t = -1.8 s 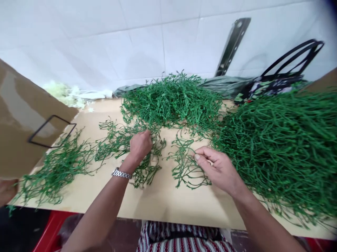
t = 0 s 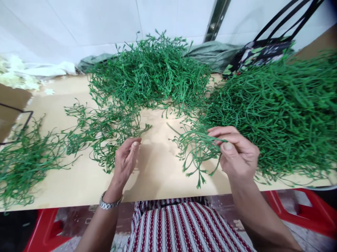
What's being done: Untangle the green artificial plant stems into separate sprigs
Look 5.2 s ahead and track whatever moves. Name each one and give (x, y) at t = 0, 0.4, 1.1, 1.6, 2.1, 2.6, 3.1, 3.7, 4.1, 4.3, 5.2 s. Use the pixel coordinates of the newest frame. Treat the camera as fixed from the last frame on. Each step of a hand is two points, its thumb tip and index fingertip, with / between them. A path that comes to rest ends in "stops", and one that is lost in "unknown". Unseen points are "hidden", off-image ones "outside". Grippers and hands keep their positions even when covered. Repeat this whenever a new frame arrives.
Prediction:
tangled green plant stem: (199, 148) (173, 163) (173, 161) (171, 166) (173, 167) (169, 171) (167, 168) (168, 166) (167, 169) (167, 168) (164, 166)
small bundle of green sprigs: hidden hidden hidden hidden hidden (183, 166) (183, 161) (200, 149) (180, 153) (181, 155) (178, 159)
left hand: (137, 145)/(142, 143) (175, 159)/(180, 157) (174, 159)/(175, 159) (175, 161)/(174, 160) (177, 162)/(178, 166) (174, 167)/(177, 175) (174, 167)/(174, 173) (172, 163)/(174, 169) (176, 155)/(180, 156) (176, 154)/(178, 152) (174, 152)/(173, 154)
right hand: (220, 144)/(214, 145) (178, 153)/(181, 157) (181, 155)/(178, 154) (176, 168)/(170, 149) (179, 163)/(173, 154) (182, 171)/(182, 169) (182, 164)/(181, 166) (197, 156)/(195, 157) (170, 167)/(169, 152) (171, 167)/(170, 152) (172, 163)/(170, 159)

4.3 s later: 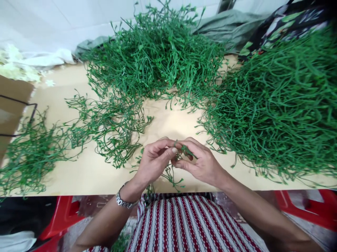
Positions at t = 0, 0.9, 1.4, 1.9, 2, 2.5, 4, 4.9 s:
tangled green plant stem: (170, 165) (167, 162) (165, 164) (167, 158) (167, 160) (171, 155) (166, 171) (169, 130)
small bundle of green sprigs: (186, 150) (183, 155) (187, 168) (186, 149) (182, 149) (186, 154) (177, 159) (203, 159)
left hand: (180, 151)/(182, 148) (178, 148)/(177, 150) (163, 140)/(160, 143) (180, 130)/(176, 132) (177, 129)/(175, 132) (170, 155)/(171, 151) (172, 152)/(174, 154) (162, 106)/(157, 110)
right hand: (174, 163)/(173, 147) (176, 159)/(173, 154) (191, 171)/(192, 180) (177, 156)/(177, 147) (172, 155)/(174, 146) (180, 154)/(178, 153) (173, 162)/(173, 161) (190, 163)/(193, 171)

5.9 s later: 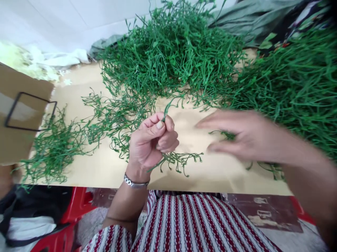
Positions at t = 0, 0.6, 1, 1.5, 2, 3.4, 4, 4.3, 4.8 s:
tangled green plant stem: (173, 150) (172, 146) (176, 142) (179, 147) (180, 147) (165, 148) (168, 142) (175, 140) (179, 135)
small bundle of green sprigs: hidden hidden hidden hidden hidden hidden (183, 165) (193, 165) (237, 137)
left hand: (171, 124)/(170, 132) (150, 138)/(156, 143) (179, 152)/(175, 148) (182, 157)/(176, 155) (182, 155)/(181, 155) (164, 140)/(163, 144) (169, 130)/(169, 134) (172, 123)/(169, 131) (179, 130)/(177, 139)

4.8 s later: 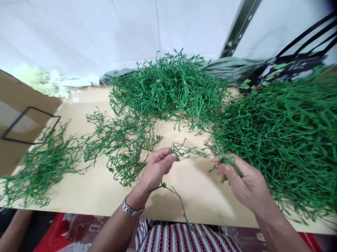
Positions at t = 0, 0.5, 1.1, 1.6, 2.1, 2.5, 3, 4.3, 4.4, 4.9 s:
tangled green plant stem: (176, 157) (183, 173) (177, 177) (176, 195) (156, 180) (157, 177) hidden (175, 177) (177, 179) (176, 176)
small bundle of green sprigs: (229, 163) (195, 157) (189, 168) (191, 186) (213, 168) (214, 166) (248, 118) (195, 162) (191, 164) (193, 166)
left hand: (176, 153)/(174, 162) (188, 173)/(176, 180) (183, 168)/(183, 177) (176, 191)/(174, 207) (163, 170)/(163, 176) (163, 163)/(160, 168) unknown
right hand: (223, 164)/(216, 164) (185, 176)/(182, 159) (184, 173)/(187, 176) (201, 182)/(195, 188) (203, 174)/(208, 182) (205, 177)/(200, 167) (236, 119)/(235, 111) (190, 164)/(189, 167) (190, 167)/(188, 168) (189, 169)/(186, 168)

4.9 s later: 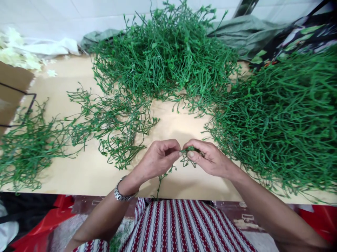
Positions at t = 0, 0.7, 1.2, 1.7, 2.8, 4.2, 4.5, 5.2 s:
tangled green plant stem: (174, 161) (176, 157) (181, 158) (182, 157) (185, 158) (187, 161) (189, 158) (182, 153)
left hand: (181, 154)/(179, 159) (175, 159)/(170, 165) (179, 157)/(179, 163) (183, 158)/(183, 164) (184, 184)/(180, 194) (199, 164)/(184, 171) (196, 156)/(187, 165) (183, 146)/(185, 152)
right hand: (187, 154)/(184, 153) (193, 150)/(186, 141) (187, 159)/(183, 158) (188, 159)/(185, 153) (201, 181)/(207, 188) (193, 165)/(201, 174) (193, 159)/(194, 170) (199, 149)/(193, 141)

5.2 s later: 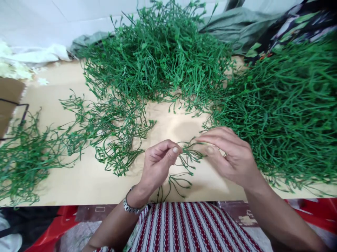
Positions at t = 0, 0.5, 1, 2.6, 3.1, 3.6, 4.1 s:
tangled green plant stem: (180, 157) (177, 155) (132, 159) hidden hidden hidden hidden
branched green sprig: (191, 152) (189, 150) (187, 154) (175, 163) (181, 156) (184, 150) (179, 153)
left hand: (181, 149)/(183, 155) (171, 145)/(172, 148) (128, 158)/(128, 166) unknown
right hand: (197, 151)/(191, 144) (188, 161)/(186, 164) (177, 186)/(173, 185) (178, 159)/(168, 158) (191, 152)/(186, 147) (183, 162)/(178, 148) (180, 163)/(178, 143)

